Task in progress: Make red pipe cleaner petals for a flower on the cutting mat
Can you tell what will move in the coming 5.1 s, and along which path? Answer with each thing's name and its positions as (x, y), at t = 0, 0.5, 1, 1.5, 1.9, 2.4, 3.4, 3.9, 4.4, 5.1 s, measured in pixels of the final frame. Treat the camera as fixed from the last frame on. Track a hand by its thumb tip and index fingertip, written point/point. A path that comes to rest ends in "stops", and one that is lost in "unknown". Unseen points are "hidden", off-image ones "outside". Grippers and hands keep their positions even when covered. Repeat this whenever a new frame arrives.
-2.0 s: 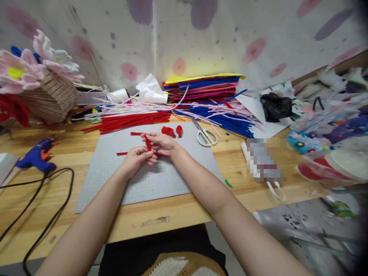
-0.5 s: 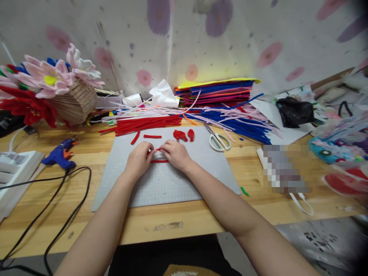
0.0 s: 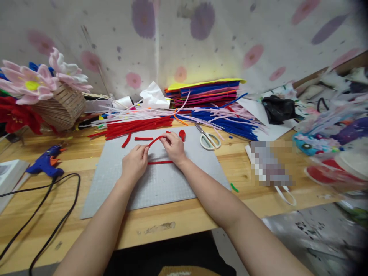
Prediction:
red pipe cleaner piece: (157, 139) (152, 144) (151, 143) (149, 145) (151, 148) (151, 150) (152, 149) (154, 150) (153, 149) (158, 157)
left hand: (122, 148)/(124, 146) (129, 149)/(130, 152) (126, 151)/(129, 151) (127, 154)/(129, 149) (128, 155)/(133, 154) (129, 152)/(133, 155) (130, 154)/(131, 159) (132, 154)/(133, 159) (130, 154)/(133, 158) (101, 146)/(101, 146)
right hand: (134, 137)/(133, 137) (126, 143)/(124, 143) (127, 145)/(128, 143) (127, 142)/(130, 143) (126, 144)/(129, 144) (126, 145)/(128, 144) (127, 140)/(124, 142) (128, 139)/(129, 141) (126, 139)/(127, 142) (123, 147)/(125, 148)

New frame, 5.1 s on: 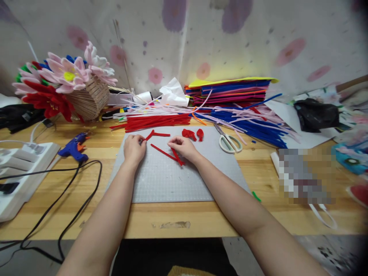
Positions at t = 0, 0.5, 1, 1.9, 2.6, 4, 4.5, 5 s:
red pipe cleaner piece: (149, 136) (168, 150) (161, 146) (162, 143) (161, 144) (148, 139) (155, 142) (154, 143)
left hand: (119, 139)/(118, 139) (140, 150)/(139, 151) (130, 141)/(129, 142) (136, 143)/(135, 146) (140, 145)/(135, 144) (128, 138)/(127, 139) (136, 141)/(135, 142) (134, 139)/(132, 140)
right hand: (141, 142)/(143, 144) (144, 137)/(144, 130) (139, 148)/(137, 145) (139, 145)/(141, 143) (139, 144)/(142, 141) (141, 139)/(143, 138) (142, 136)/(144, 133) (141, 140)/(144, 132)

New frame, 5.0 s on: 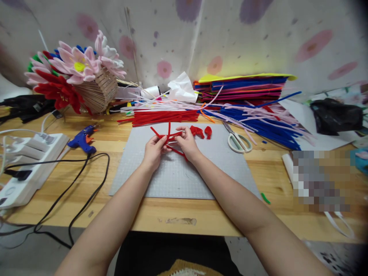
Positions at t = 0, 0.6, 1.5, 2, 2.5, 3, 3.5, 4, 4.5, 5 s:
red pipe cleaner piece: (163, 139) (169, 142) (157, 143) (158, 143) (164, 144) (147, 141) (156, 144) (159, 144) (161, 149) (132, 140)
red pipe cleaner piece: (174, 136) (175, 138) (164, 149) (166, 145) (169, 149) (153, 143) (161, 147) (163, 147) (163, 151) (136, 145)
long red pipe cleaner piece: (177, 152) (177, 152) (177, 152) (179, 155) (181, 159) (178, 160) (171, 162) (174, 162) (176, 167) (178, 173)
left hand: (142, 135)/(140, 135) (149, 143)/(147, 143) (137, 134)/(137, 135) (134, 134)/(134, 134) (137, 137)/(140, 141) (115, 130)/(116, 135) (125, 131)/(130, 132) (123, 131)/(124, 137) (128, 130)/(123, 133) (78, 100)/(76, 113)
right hand: (149, 136)/(152, 128) (154, 132)/(153, 127) (142, 147)/(140, 144) (142, 149)/(142, 147) (146, 147)/(143, 145) (143, 148)/(142, 150) (131, 150)/(135, 158) (136, 150)/(138, 156) (133, 153)/(138, 160) (135, 144)/(138, 154)

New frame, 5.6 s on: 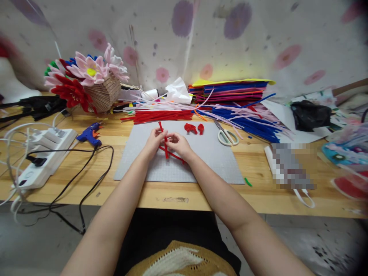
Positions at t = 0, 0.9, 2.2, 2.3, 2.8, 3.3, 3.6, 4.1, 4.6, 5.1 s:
red pipe cleaner piece: (180, 161) (180, 161) (180, 161) (180, 161) (180, 161) (180, 161) (180, 161) (188, 149) (174, 140) (171, 147)
red pipe cleaner piece: (164, 139) (165, 140) (177, 136) (177, 136) (174, 135) (181, 135) (170, 132) (161, 127) (168, 128) (172, 133)
red pipe cleaner piece: (166, 144) (166, 147) (176, 139) (176, 137) (173, 141) (180, 136) (170, 131) (161, 129) (168, 130) (170, 136)
left hand: (141, 128)/(138, 128) (145, 142)/(145, 139) (149, 141)/(150, 146) (149, 140)/(151, 144) (146, 131)/(150, 137) (152, 137)/(153, 142) (142, 136)/(143, 144) (135, 132)/(138, 136) (140, 133)/(145, 138) (147, 140)/(146, 142)
right hand: (140, 141)/(140, 136) (144, 143)/(144, 137) (153, 131)/(154, 134) (155, 129)/(156, 132) (151, 127)/(153, 131) (153, 127)/(157, 132) (156, 127)/(158, 134) (158, 139)/(158, 135) (153, 131)/(156, 132) (145, 139)/(148, 134)

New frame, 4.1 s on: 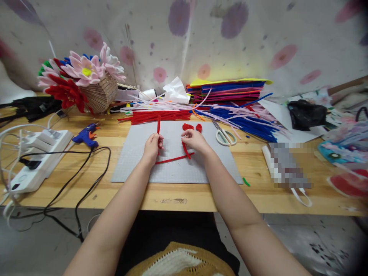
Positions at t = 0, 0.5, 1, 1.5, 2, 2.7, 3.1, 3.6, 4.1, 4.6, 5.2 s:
red pipe cleaner piece: (186, 150) (172, 141) (168, 148) (174, 142) (186, 131) (180, 134) (181, 135) (179, 137) (181, 135) (179, 134) (180, 138)
red pipe cleaner piece: (159, 127) (166, 128) (170, 133) (170, 133) (177, 137) (176, 137) (176, 138) (174, 136) (176, 138) (176, 138) (178, 141)
red pipe cleaner piece: (159, 130) (166, 130) (168, 136) (169, 135) (176, 139) (175, 139) (175, 140) (173, 137) (175, 140) (174, 139) (177, 143)
left hand: (133, 133)/(136, 137) (138, 133)/(142, 138) (145, 141)/(144, 143) (144, 139)/(143, 142) (146, 141)/(148, 145) (146, 141)/(148, 146) (147, 142)/(148, 146) (144, 140)/(146, 145) (145, 140)/(147, 144) (146, 141)/(148, 145) (148, 145)/(151, 147)
right hand: (156, 139)/(156, 135) (151, 132)/(154, 132) (142, 139)/(145, 135) (150, 137)/(151, 133) (169, 126)/(173, 124) (159, 128)/(162, 126) (160, 128)/(162, 125) (159, 129)/(161, 125) (159, 126)/(160, 127) (162, 126)/(164, 127) (158, 128)/(161, 131)

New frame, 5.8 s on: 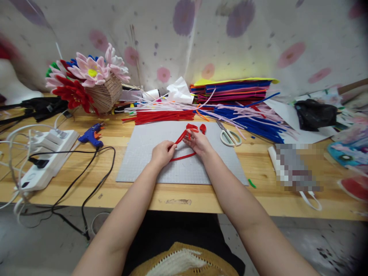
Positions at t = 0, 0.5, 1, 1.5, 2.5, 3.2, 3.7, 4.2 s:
red pipe cleaner piece: (184, 136) (184, 138) (177, 137) (180, 142) (179, 140) (173, 147) (166, 146) (165, 146)
red pipe cleaner piece: (180, 139) (179, 136) (174, 137) (177, 144) (178, 141) (167, 136) (161, 137) (160, 137)
red pipe cleaner piece: (179, 140) (179, 140) (172, 141) (175, 146) (177, 144) (169, 145) (163, 145) (163, 144)
left hand: (150, 144)/(150, 146) (150, 142)/(151, 147) (151, 140)/(151, 144) (148, 139)/(152, 147) (150, 139)/(151, 140) (145, 133)/(144, 136) (139, 133)/(137, 135) (136, 130)/(135, 132)
right hand: (161, 128)/(163, 129) (158, 129)/(159, 129) (153, 139)/(151, 134) (160, 127)/(157, 133) (153, 129)/(154, 133) (146, 133)/(147, 132) (142, 140)/(144, 143) (139, 139)/(140, 142)

